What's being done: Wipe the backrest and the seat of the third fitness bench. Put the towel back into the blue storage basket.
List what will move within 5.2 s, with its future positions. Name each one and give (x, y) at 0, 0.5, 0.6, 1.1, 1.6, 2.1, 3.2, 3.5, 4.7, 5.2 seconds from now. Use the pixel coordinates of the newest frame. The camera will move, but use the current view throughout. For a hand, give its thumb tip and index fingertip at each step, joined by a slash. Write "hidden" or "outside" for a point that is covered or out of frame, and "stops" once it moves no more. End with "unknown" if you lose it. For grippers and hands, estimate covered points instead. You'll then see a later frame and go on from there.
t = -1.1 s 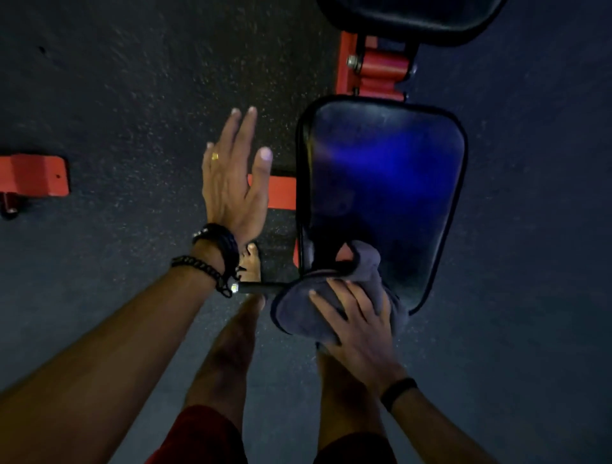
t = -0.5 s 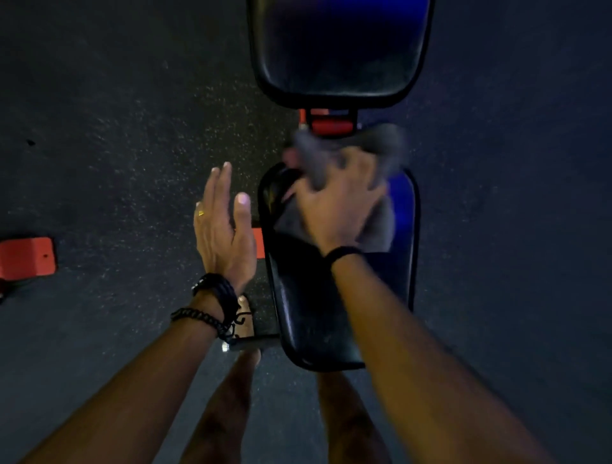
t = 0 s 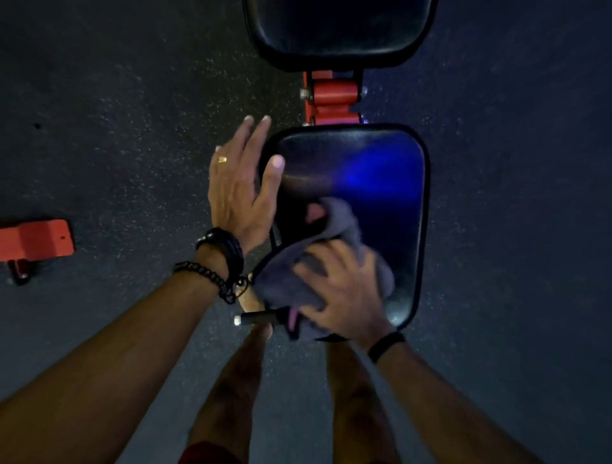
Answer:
gray towel with pink lining: (320, 271) (413, 340) (400, 364) outside hidden hidden hidden hidden hidden hidden
left hand: (274, 155)/(264, 121) (257, 247)/(246, 210) (265, 293)/(262, 254) unknown
right hand: (303, 298)/(301, 264) (399, 344)/(415, 313) (391, 345)/(412, 331) outside/(229, 362) unknown

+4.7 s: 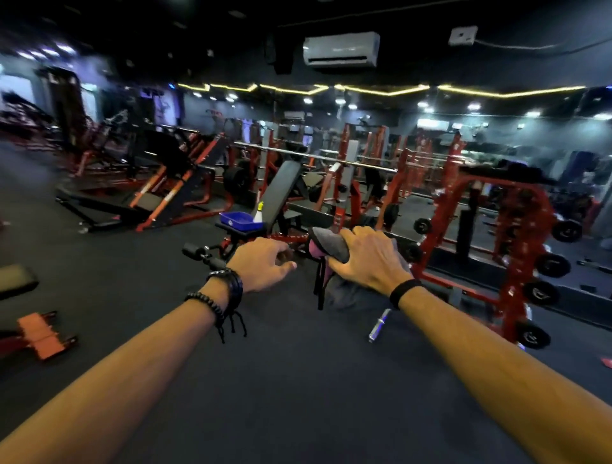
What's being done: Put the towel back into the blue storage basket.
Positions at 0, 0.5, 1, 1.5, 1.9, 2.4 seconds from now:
gray towel with pink lining: (352, 268) (271, 219) (242, 190) (229, 170) (217, 178) (225, 191)
left hand: (297, 262)/(291, 256) (233, 214)/(231, 212) (224, 183)/(220, 182) (215, 166)/(211, 165) (196, 173)/(193, 172) (208, 185)/(208, 185)
right hand: (326, 259)/(344, 244) (257, 216)/(265, 209) (235, 188)/(239, 182) (222, 168)/(227, 165) (211, 176)/(216, 174) (220, 187)/(226, 187)

